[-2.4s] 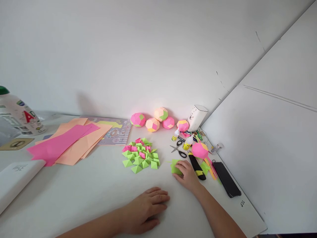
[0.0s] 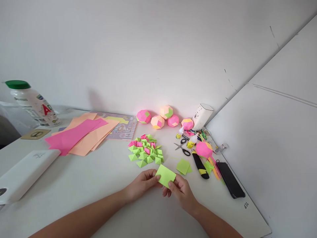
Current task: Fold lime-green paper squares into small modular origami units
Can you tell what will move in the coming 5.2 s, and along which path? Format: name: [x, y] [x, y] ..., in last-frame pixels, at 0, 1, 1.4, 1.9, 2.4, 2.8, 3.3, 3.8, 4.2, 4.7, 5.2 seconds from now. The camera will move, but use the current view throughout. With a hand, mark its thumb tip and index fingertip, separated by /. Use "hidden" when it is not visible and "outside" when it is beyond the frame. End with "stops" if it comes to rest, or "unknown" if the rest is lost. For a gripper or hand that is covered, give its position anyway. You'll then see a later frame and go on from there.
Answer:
lime-green paper square: [165, 176] [164, 180] [164, 181] [163, 184] [165, 185] [164, 185] [161, 180] [163, 176] stops
left hand: [162, 175]/[164, 184] [160, 176]/[159, 181] [161, 179]/[156, 183] [165, 187]/[161, 190] [162, 180]/[156, 186] [164, 184]/[161, 188] [162, 178]/[160, 186] [163, 175]/[162, 181] [160, 172]/[161, 178] [163, 178]/[161, 180] [163, 179]/[161, 182]
right hand: [169, 182]/[165, 181] [171, 186]/[167, 187] [176, 185]/[172, 179] [165, 185]/[169, 189] [167, 186]/[169, 191] [165, 185]/[167, 188] [169, 184]/[166, 175] [165, 180]/[166, 183] [162, 171]/[163, 175] stops

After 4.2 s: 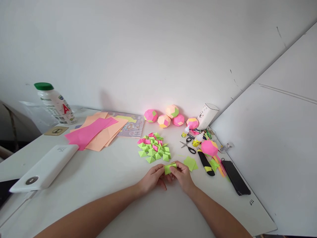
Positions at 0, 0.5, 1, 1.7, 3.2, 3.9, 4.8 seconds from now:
left hand: [169, 166]/[170, 172] [172, 172]/[170, 175] stops

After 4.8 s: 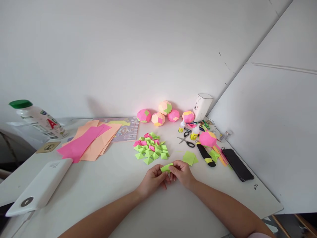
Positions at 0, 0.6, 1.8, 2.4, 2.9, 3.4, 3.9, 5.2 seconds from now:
left hand: [170, 171]/[167, 173] [170, 171]/[167, 173] [172, 175]/[167, 178] [173, 177]/[167, 181] [166, 172]/[163, 173] [168, 171]/[164, 174] [163, 164]/[161, 169] [164, 167]/[166, 165]
right hand: [169, 166]/[171, 170] [169, 166]/[171, 171] [169, 179]/[167, 178] [172, 180]/[170, 180] [174, 165]/[175, 168] [170, 170]/[171, 171] [171, 168]/[173, 169] [169, 169]/[171, 168]

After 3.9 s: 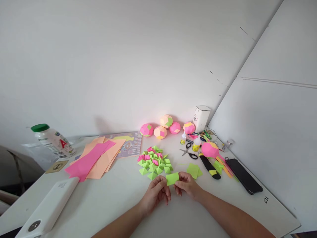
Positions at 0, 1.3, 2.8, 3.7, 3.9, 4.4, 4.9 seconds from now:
left hand: [167, 179]/[165, 184] [168, 182]/[170, 179] [172, 186]/[173, 182] [172, 186]/[174, 182] [173, 187]/[174, 182] [173, 187]/[174, 181] [172, 183]/[175, 182]
right hand: [175, 182]/[177, 184] [172, 184]/[175, 182] [172, 185]/[175, 182] [172, 186]/[175, 182] [173, 186]/[174, 182] [172, 189]/[172, 180] [173, 183]/[171, 178]

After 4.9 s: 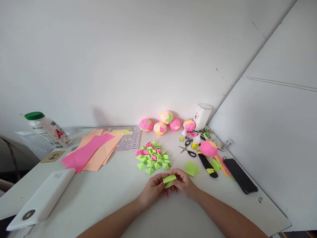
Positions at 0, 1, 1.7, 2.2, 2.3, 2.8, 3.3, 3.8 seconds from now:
left hand: [170, 180]/[173, 178] [167, 174]/[166, 181] [169, 181]/[169, 187] [170, 182]/[169, 188] [169, 182]/[169, 189] [168, 180]/[168, 184] [169, 180]/[169, 187] [168, 178]/[167, 189]
right hand: [172, 180]/[169, 175] [171, 187]/[169, 180] [170, 181]/[171, 185] [170, 182]/[172, 185] [170, 181]/[172, 185] [170, 180]/[170, 177] [170, 179]/[170, 185] [170, 179]/[171, 184]

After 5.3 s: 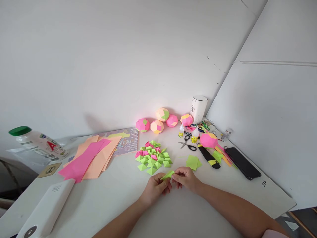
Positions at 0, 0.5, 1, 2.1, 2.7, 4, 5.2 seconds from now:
lime-green paper square: [168, 175] [168, 177] [169, 180] [170, 175] [171, 170] [171, 176] [171, 184]
left hand: [171, 177]/[169, 183] [171, 179]/[169, 184] [171, 186]/[169, 188] [170, 179]/[167, 183] [167, 176]/[163, 176] [169, 176]/[170, 182] [170, 180]/[171, 178]
right hand: [172, 175]/[174, 180] [171, 178]/[174, 182] [174, 184]/[174, 185] [176, 179]/[178, 179] [177, 175]/[178, 177] [173, 175]/[175, 177] [172, 180]/[175, 183]

